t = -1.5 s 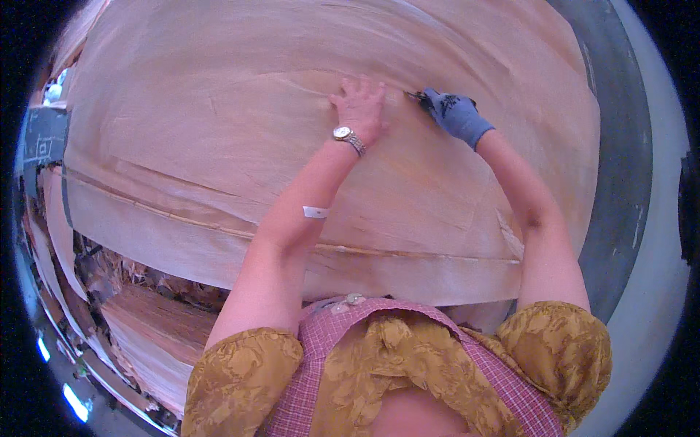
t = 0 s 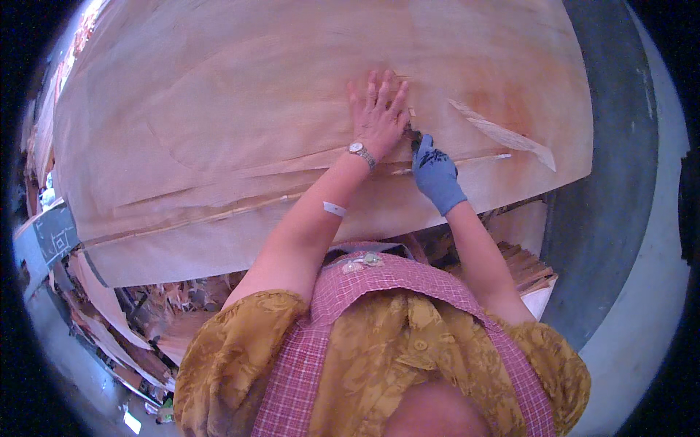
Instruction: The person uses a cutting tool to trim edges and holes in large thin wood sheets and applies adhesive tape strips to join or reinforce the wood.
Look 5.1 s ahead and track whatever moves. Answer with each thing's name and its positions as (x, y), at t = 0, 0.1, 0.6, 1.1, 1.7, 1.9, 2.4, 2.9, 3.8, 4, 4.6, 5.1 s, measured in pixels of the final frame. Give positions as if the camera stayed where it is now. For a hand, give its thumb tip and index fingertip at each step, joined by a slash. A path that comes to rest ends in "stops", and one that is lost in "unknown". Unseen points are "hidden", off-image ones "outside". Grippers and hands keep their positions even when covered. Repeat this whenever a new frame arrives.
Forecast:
small dark cutting knife: (416, 139) (415, 140) (402, 116) (330, 102) (335, 106) (334, 106) (333, 94) (347, 95) outside (309, 72) (291, 62) (292, 69)
medium wood veneer sheet with cutouts: (262, 93) (262, 93) (262, 93) (262, 93) (194, 86) (187, 82) (206, 8) outside stops
oval wood veneer patch: hidden hidden hidden (292, 107) (292, 107) (292, 107) (289, 96) (297, 116) (318, 78) (304, 75) (272, 68) (255, 57)
small jagged veneer scrap: hidden hidden hidden hidden hidden hidden (194, 120) (194, 120) (194, 120) (194, 120) (180, 112) (173, 140)
white tape strip: (335, 209) (335, 209) (303, 199) (176, 163) (158, 188) (147, 193) (104, 113) (139, 206) (193, 173) (194, 173) (214, 216) (206, 251)
left hand: (405, 113)/(407, 83) (406, 113)/(407, 84) (368, 87)/(356, 53) (155, 97)/(150, 82) (145, 110)/(146, 101) (133, 109)/(135, 105) (103, 27)/(101, 31) (154, 56)/(156, 60) (200, 78)/(203, 77) (203, 75)/(205, 72) (192, 118)/(176, 109) (173, 155)/(172, 152)
right hand: (420, 150)/(427, 141) (423, 160)/(428, 145) (394, 130)/(399, 122) (332, 107)/(336, 96) (339, 109)/(341, 99) (338, 107)/(339, 98) (331, 107)/(338, 91) (339, 109)/(342, 89) outside (300, 79)/(315, 52) (286, 75)/(301, 65) (294, 73)/(301, 63)

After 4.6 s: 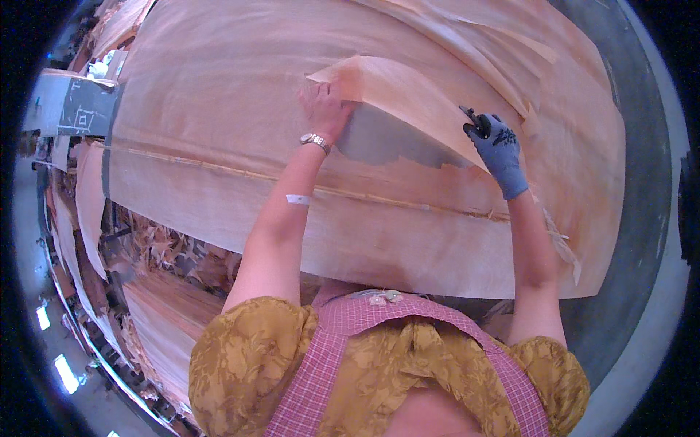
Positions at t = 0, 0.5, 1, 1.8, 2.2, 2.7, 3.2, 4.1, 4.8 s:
small dark cutting knife: (475, 119) (484, 128) (466, 151) (538, 74) (440, 165) (434, 195) (474, 168) (478, 169) (359, 173)
oval wood veneer patch: (416, 104) (414, 87) (419, 97) (444, 48) (435, 101) (418, 134) (415, 133) (418, 135) (418, 141)
small jagged veneer scrap: (339, 85) (326, 104) (224, 242) hidden hidden hidden hidden hidden hidden
long jagged veneer scrap: (405, 175) (405, 175) (405, 175) (450, 177) (331, 275) (279, 283) hidden hidden hidden
white tape strip: (297, 199) (269, 228) (206, 344) (344, 253) (226, 355) (299, 263) (318, 232) (320, 223) (303, 194)
left hand: (349, 99)/(340, 80) (317, 118)/(320, 114) (229, 244)/(229, 235) (427, 183)/(436, 173) (275, 271)/(274, 260) (375, 159)/(356, 124) (381, 144)/(365, 112) (386, 136)/(371, 103) (363, 105)/(358, 98)
right hand: (468, 126)/(478, 126) (486, 132)/(492, 128) (477, 153)/(480, 140) (550, 91)/(557, 78) (457, 164)/(453, 149) (442, 189)/(446, 169) (474, 169)/(487, 154) (478, 172)/(492, 158) (345, 192)/(336, 183)

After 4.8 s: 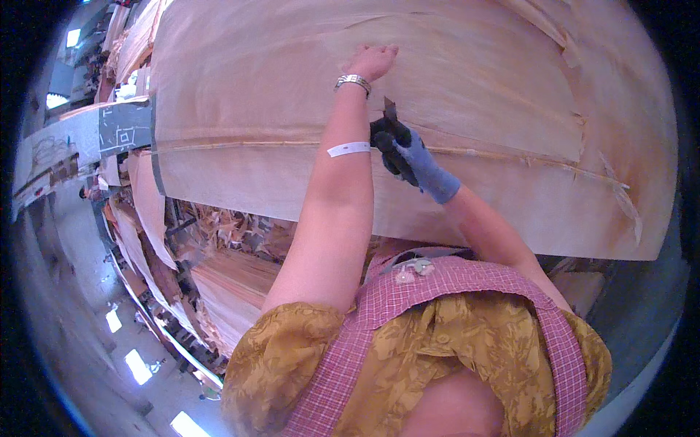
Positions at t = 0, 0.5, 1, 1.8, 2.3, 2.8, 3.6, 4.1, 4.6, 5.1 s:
small dark cutting knife: (392, 118) (392, 119) (464, 35) (442, 17) (372, 53) (360, 78) (581, 81) (528, 166) (546, 141) (516, 82)
long thin bamboo stick: (374, 146) (374, 146) (374, 146) (374, 146) (374, 146) (374, 146) (374, 146) (483, 152) (439, 126) (359, 42)
white tape strip: (349, 149) (359, 141) (426, 41) (418, 21) (348, 69) (454, 70) (564, 96) (575, 115) stops
left hand: (393, 52)/(389, 47) (398, 48)/(391, 47) (412, 51)/(402, 32) (413, 35)/(415, 19) (311, 67)/(299, 58) (378, 102)/(365, 88) (498, 126)/(497, 101) (425, 153)/(432, 136) (371, 128)/(375, 116) (348, 54)/(350, 43)
right hand: (378, 139)/(370, 131) (385, 150)/(380, 149) (460, 58)/(466, 68) (434, 33)/(440, 36) (375, 70)/(381, 74) (380, 81)/(383, 80) (568, 96)/(581, 86) (543, 172)/(541, 157) (560, 148)/(557, 133) (525, 89)/(524, 64)

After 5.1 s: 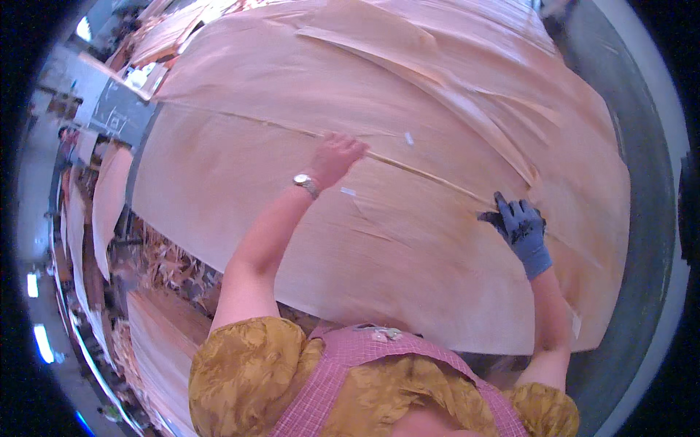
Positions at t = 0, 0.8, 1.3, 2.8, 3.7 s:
small dark cutting knife: (489, 216) (395, 275) (303, 248) (437, 290) (499, 264)
long thin bamboo stick: (388, 162) (279, 208) (208, 199) (341, 258) (392, 222)
large wood veneer sheet: (361, 219) (361, 219) (331, 200) (365, 226) (351, 233)
left hand: (361, 158)/(367, 149) (284, 243)/(264, 231) (185, 233)/(183, 246) (256, 238)/(248, 217) (252, 214)/(242, 196)
right hand: (495, 223)/(500, 203) (394, 274)/(398, 267) (312, 247)/(310, 238) (435, 288)/(444, 281) (502, 270)/(510, 258)

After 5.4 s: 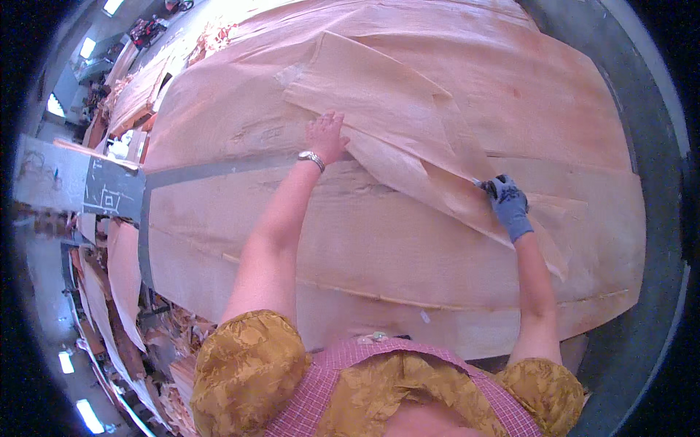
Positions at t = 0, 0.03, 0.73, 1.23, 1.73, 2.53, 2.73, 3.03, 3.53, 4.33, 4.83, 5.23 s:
small dark cutting knife: (486, 186) (487, 184) (509, 201) (547, 61) (500, 195) (440, 183) (421, 188) (426, 189) (438, 202) (452, 349) (428, 281) (416, 283)
medium wood veneer sheet with cutouts: (394, 126) (396, 123) (412, 112) (388, 75) (362, 106) (347, 124) (346, 121) (342, 123) (333, 138) (236, 299) (297, 293) (323, 276)
left hand: (347, 140)/(342, 114) (349, 137)/(346, 110) (356, 47)/(360, 39) (288, 4)/(292, 0) (337, 145)/(339, 143) (317, 162)/(318, 160) (317, 158)/(318, 155) (311, 167)/(314, 164) (305, 188)/(306, 183) (230, 319)/(228, 316) (243, 313)/(246, 306) (273, 231)/(264, 209)
right hand: (493, 190)/(493, 186) (496, 188)/(496, 183) (505, 210)/(517, 195) (554, 75)/(558, 68) (503, 192)/(510, 177) (440, 184)/(445, 164) (422, 192)/(430, 161) (437, 186)/(430, 165) (454, 199)/(443, 182) (454, 352)/(449, 339) (421, 296)/(425, 286) (423, 288)/(426, 263)

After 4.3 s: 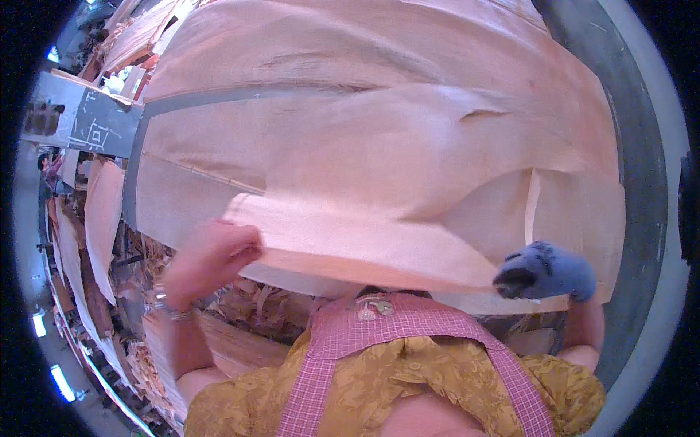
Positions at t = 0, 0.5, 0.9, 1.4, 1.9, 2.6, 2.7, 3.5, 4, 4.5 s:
small dark cutting knife: (506, 286) (461, 231) (437, 238) (413, 240) (471, 199) (507, 206) (508, 204) (497, 206) (499, 217) (508, 211)
medium wood veneer sheet with cutouts: (383, 169) (361, 213) (366, 212) (349, 204) (331, 182) (343, 188) (332, 188) (313, 159) (326, 163) (329, 187)
left hand: (256, 249)/(253, 245) (251, 252)/(254, 244) (293, 166)/(288, 140) (267, 148)/(263, 141) (235, 127)/(233, 120) (245, 144)/(218, 136) (231, 156)/(203, 155) (182, 132)/(180, 139) (188, 133)/(186, 140) (261, 128)/(251, 109)
right hand: (509, 289)/(504, 277) (455, 245)/(455, 238) (443, 245)/(449, 219) (419, 246)/(426, 223) (468, 198)/(484, 183) (504, 207)/(514, 196) (504, 204)/(514, 192) (497, 207)/(509, 195) (499, 216)/(513, 202) (507, 212)/(519, 198)

